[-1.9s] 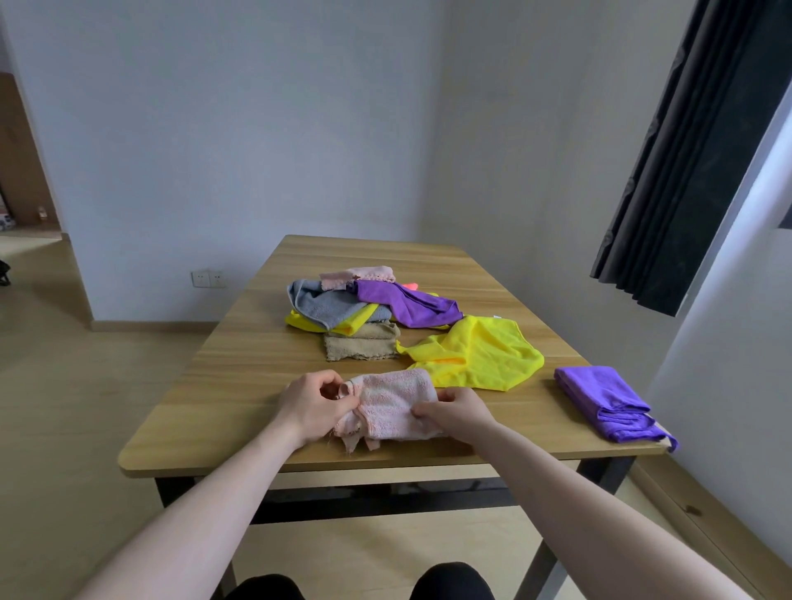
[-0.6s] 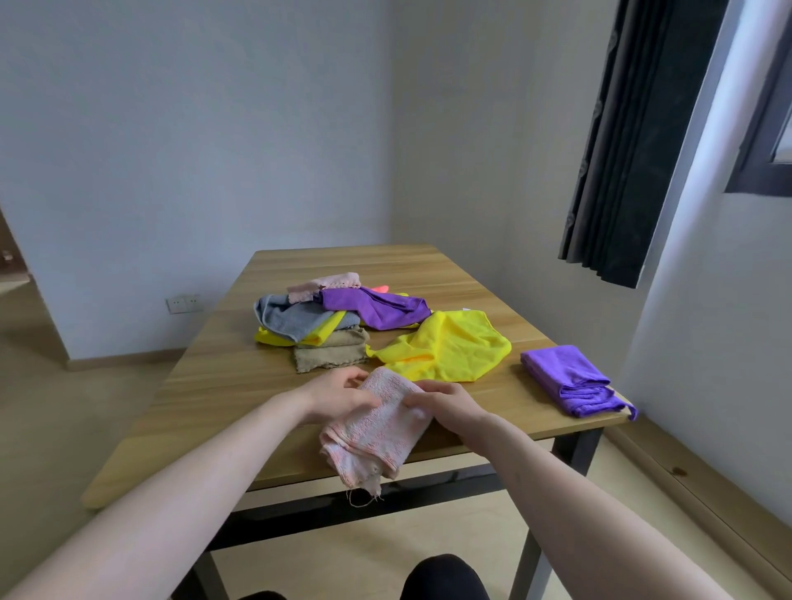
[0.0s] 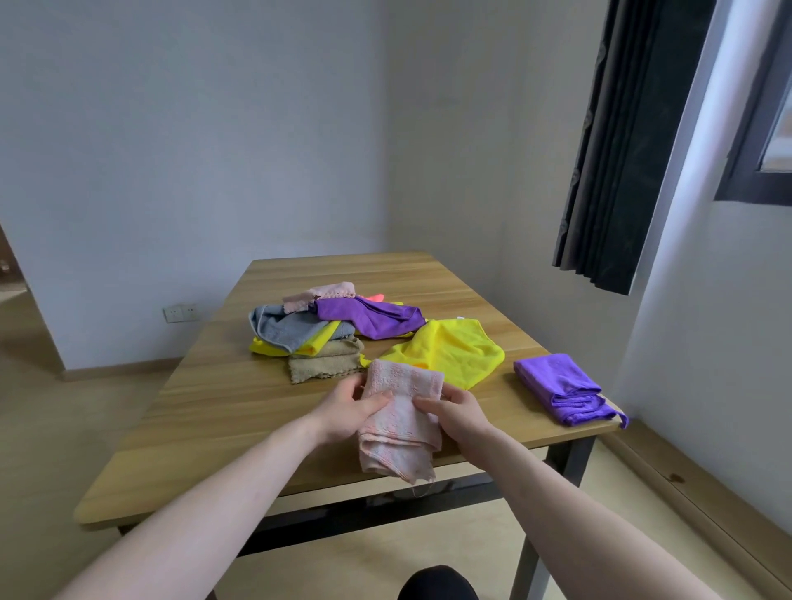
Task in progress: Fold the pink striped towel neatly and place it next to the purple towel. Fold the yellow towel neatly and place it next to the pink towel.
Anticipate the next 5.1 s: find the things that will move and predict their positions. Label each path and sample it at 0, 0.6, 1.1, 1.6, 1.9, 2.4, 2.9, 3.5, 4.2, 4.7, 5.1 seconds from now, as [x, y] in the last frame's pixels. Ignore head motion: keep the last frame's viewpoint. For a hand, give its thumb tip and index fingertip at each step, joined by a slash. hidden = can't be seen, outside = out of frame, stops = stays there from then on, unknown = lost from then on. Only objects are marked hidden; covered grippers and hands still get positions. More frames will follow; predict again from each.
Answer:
pink striped towel: [401, 418] [497, 385] [513, 400] [519, 400] [504, 397] [522, 388] [523, 387] [514, 408] stops
yellow towel: [445, 351] [445, 351] [445, 351] [445, 351] [445, 351] [437, 350] [442, 339] [387, 302] [358, 363] [334, 353] [297, 364]
left hand: [397, 395]/[386, 382] [473, 394]/[464, 385] [489, 392]/[467, 374] [479, 377]/[464, 371] [410, 389]/[409, 379] [403, 395]/[413, 396] [410, 326]/[412, 309] [394, 214]/[391, 177] [323, 171]/[387, 163] [318, 194]/[341, 181] [328, 191]/[287, 204]
right hand: [417, 403]/[415, 391] [504, 350]/[512, 332] [549, 399]/[547, 377] [558, 383]/[544, 389] [508, 381]/[500, 362] [470, 395]/[465, 374] [474, 395]/[478, 361] [449, 308]/[452, 290] [361, 237]/[385, 231] [387, 237]/[391, 249] [406, 207]/[413, 246]

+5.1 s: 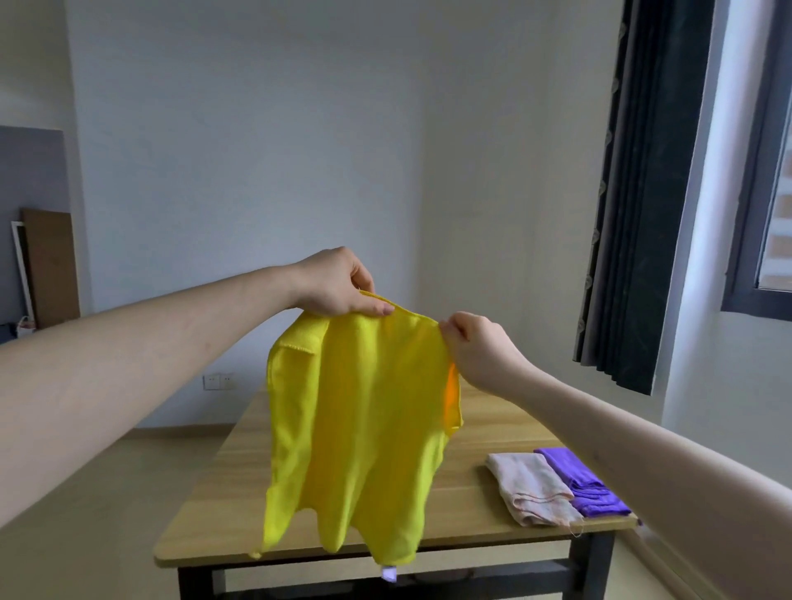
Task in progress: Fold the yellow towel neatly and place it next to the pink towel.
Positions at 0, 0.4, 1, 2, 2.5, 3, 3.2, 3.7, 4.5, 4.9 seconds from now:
yellow towel: [365, 427] [395, 461] [376, 393] [364, 519] [369, 506] [370, 501] [367, 500] [364, 506] [365, 503] [366, 493]
left hand: [394, 309]/[365, 314] [333, 349]/[319, 351] [285, 307]/[290, 310] [254, 516]/[236, 520] [273, 463]/[274, 469] [276, 469]/[278, 473] [273, 468]/[270, 476] [272, 481]/[266, 470] [273, 480]/[271, 483] [285, 479]/[281, 486]
right hand: [444, 320]/[448, 347] [432, 380]/[454, 390] [468, 329]/[457, 331] [481, 502]/[488, 499] [471, 465]/[468, 454] [471, 469]/[466, 456] [472, 471]/[467, 462] [463, 471]/[468, 469] [461, 468]/[464, 473] [446, 427]/[450, 435]

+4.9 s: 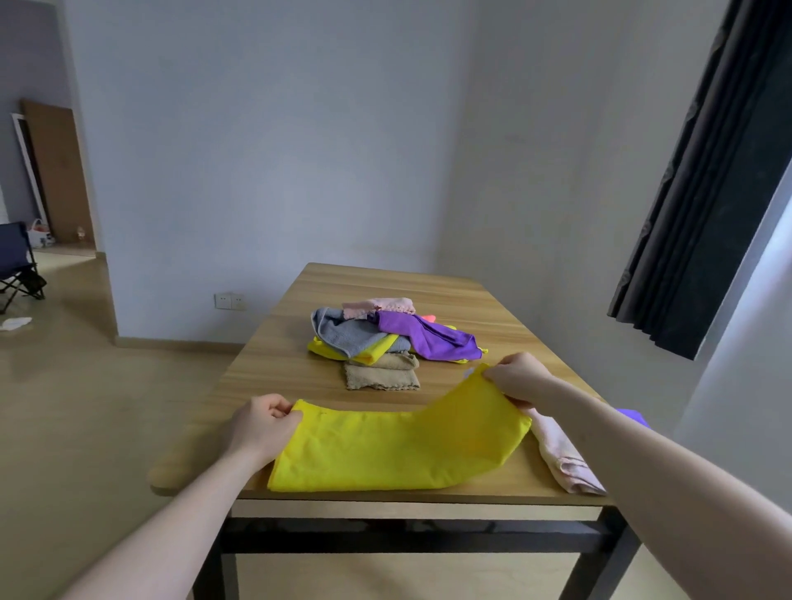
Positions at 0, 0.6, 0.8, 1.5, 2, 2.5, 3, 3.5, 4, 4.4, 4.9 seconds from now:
yellow towel: [396, 443] [354, 448] [342, 450] [343, 447] [344, 446] [354, 442] [331, 448] [312, 447] stops
right hand: [489, 375]/[492, 384] [351, 382]/[354, 385] [331, 396]/[330, 397] [398, 402]/[400, 396] [385, 442]/[408, 439] [400, 412]/[404, 405] [345, 401]/[348, 388] [309, 444]/[313, 413] [313, 455]/[326, 420] [311, 456]/[325, 423] [292, 460]/[313, 424]

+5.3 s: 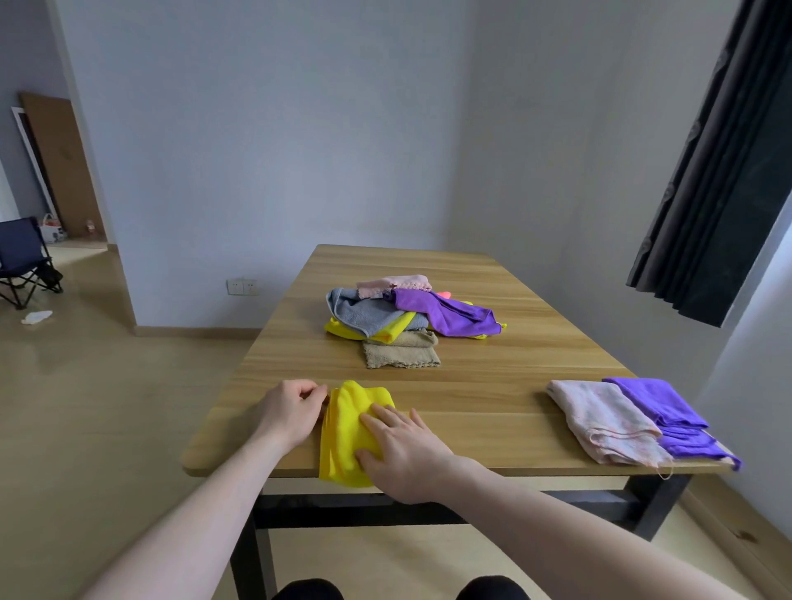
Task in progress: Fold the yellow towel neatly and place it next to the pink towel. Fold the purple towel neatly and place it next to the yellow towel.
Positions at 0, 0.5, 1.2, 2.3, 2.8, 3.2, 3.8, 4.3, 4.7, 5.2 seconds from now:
yellow towel: [351, 430] [350, 423] [440, 415] [524, 410] [544, 423] stops
left hand: [323, 382]/[320, 409] [330, 388]/[328, 413] [326, 393]/[336, 412] [333, 398]/[335, 411] [338, 403]/[337, 412] [348, 373]/[348, 377] [409, 327]/[409, 312] [417, 279]/[427, 277] [441, 254]/[445, 244] [447, 285]/[430, 285]
right hand: [358, 446]/[363, 412] [324, 452]/[344, 397] [434, 437]/[438, 400] [506, 422]/[509, 388] [446, 406]/[442, 365] [435, 399]/[435, 383] [430, 400]/[431, 380] [432, 399]/[436, 377] [440, 399]/[456, 358] [445, 353]/[469, 331]

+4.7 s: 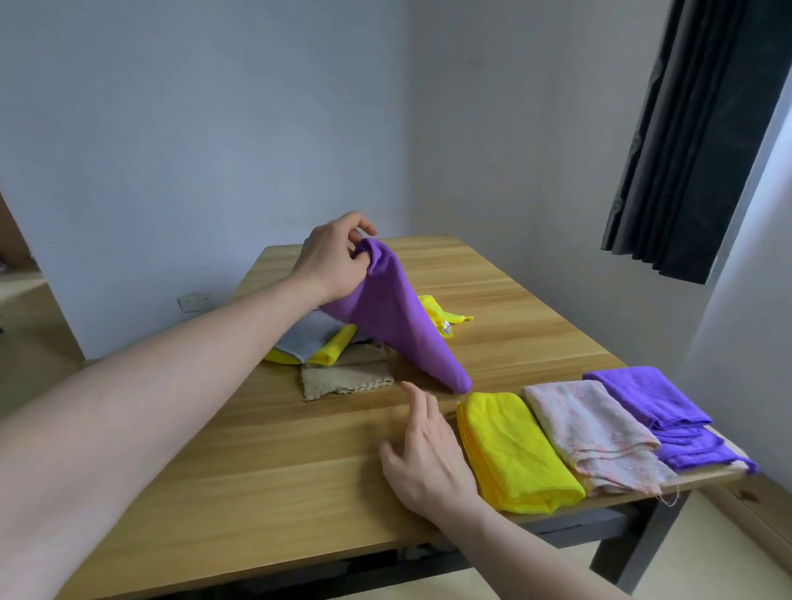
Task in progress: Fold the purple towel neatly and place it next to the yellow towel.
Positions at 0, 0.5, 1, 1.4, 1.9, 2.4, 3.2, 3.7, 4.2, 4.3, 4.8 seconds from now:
purple towel with white tag: [394, 309] [370, 331] [358, 371] [357, 430] [345, 425] [356, 392] [341, 351] [325, 336] [326, 315] [316, 289] [301, 453]
left hand: [369, 253]/[372, 240] [373, 296]/[353, 297] [389, 233]/[365, 257] [364, 233]/[373, 254] [341, 194]/[349, 219] [355, 216]/[317, 202] [161, 249]/[132, 259] [128, 246]/[152, 233] [122, 225]/[149, 219] [105, 192]/[131, 183] [75, 463]/[91, 475]
right hand: [386, 440]/[404, 381] [381, 385]/[411, 350] [387, 293]/[407, 280] [367, 249]/[362, 311] [370, 241]/[375, 280] [440, 277]/[418, 271] [519, 247]/[487, 264] [469, 250]/[455, 239] [459, 238]/[441, 243] [465, 215]/[438, 214] [477, 433]/[458, 433]

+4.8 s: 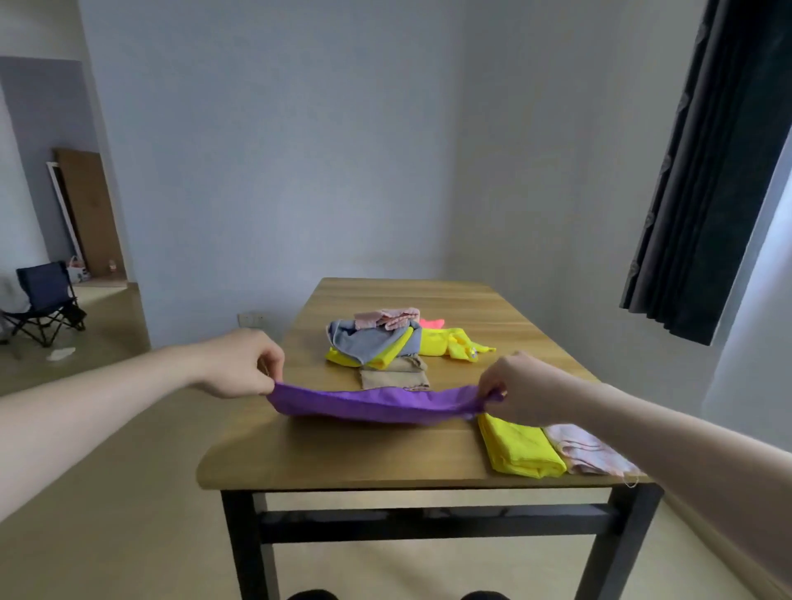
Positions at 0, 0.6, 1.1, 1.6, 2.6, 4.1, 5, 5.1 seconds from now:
purple towel with white tag: [377, 405] [372, 430] [376, 418] [379, 423] [375, 422] [379, 423] [396, 423] [390, 424]
left hand: [264, 384]/[272, 391] [265, 403]/[277, 412] [277, 389]/[288, 384] [287, 396]/[295, 388] [421, 428]/[416, 403] [414, 433]/[409, 407] [325, 422]/[327, 410] [323, 420]/[327, 409]
right hand: [489, 400]/[477, 402] [490, 400]/[473, 400] [479, 372]/[474, 368] [471, 377]/[475, 373] [457, 414]/[465, 398] [459, 400]/[459, 402] [461, 367]/[459, 368] [441, 364]/[442, 365]

